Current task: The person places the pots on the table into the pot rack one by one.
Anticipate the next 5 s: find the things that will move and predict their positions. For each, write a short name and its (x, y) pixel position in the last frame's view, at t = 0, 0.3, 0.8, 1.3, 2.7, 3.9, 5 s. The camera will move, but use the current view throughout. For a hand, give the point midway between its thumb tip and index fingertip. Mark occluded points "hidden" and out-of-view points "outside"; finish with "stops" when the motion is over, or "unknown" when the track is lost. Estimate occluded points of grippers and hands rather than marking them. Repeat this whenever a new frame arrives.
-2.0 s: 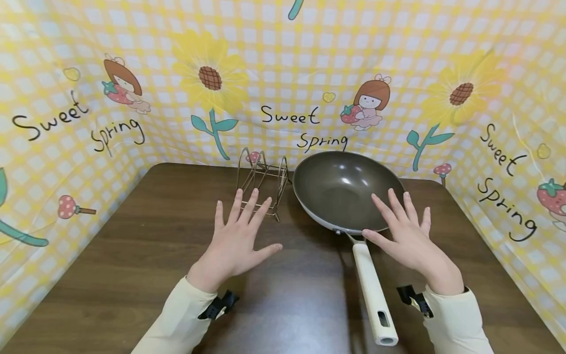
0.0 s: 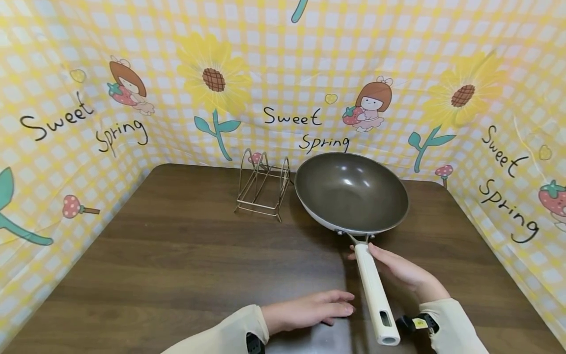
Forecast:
white wok with dark interior and cream handle: (351, 195) (351, 195) (352, 195) (351, 196) (366, 168) (384, 129) (355, 110)
left hand: (342, 301) (362, 304) (382, 296) (384, 301) (377, 304) (350, 288) (289, 287)
right hand: (350, 248) (342, 243) (340, 243) (342, 247) (346, 236) (342, 208) (300, 210)

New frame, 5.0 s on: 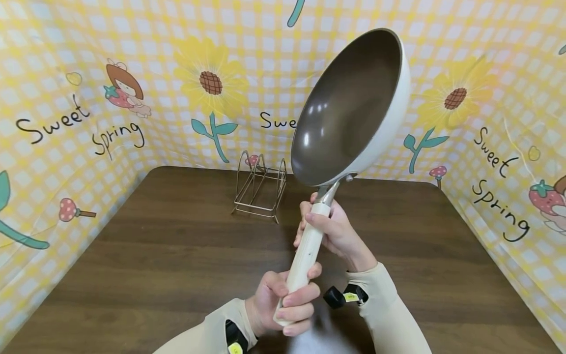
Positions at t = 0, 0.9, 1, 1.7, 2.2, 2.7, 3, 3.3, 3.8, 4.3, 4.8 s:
white wok with dark interior and cream handle: (350, 113) (322, 105) (316, 104) (302, 108) (293, 109) (288, 111) (285, 112) (280, 114) (276, 118) (268, 122) (266, 124)
left hand: (287, 286) (253, 282) (248, 283) (236, 282) (225, 281) (223, 279) (225, 280) (226, 281) (230, 283) (232, 287) (231, 289)
right hand: (297, 211) (266, 212) (261, 212) (247, 213) (237, 214) (236, 210) (237, 211) (237, 211) (239, 215) (239, 217) (237, 220)

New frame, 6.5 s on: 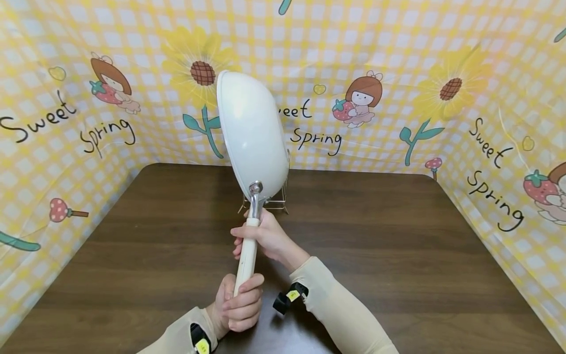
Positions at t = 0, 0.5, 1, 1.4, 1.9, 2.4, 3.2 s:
white wok with dark interior and cream handle: (254, 138) (246, 143) stops
left hand: (227, 293) (226, 295) (227, 294) (229, 295) (242, 287) (243, 288) (247, 295)

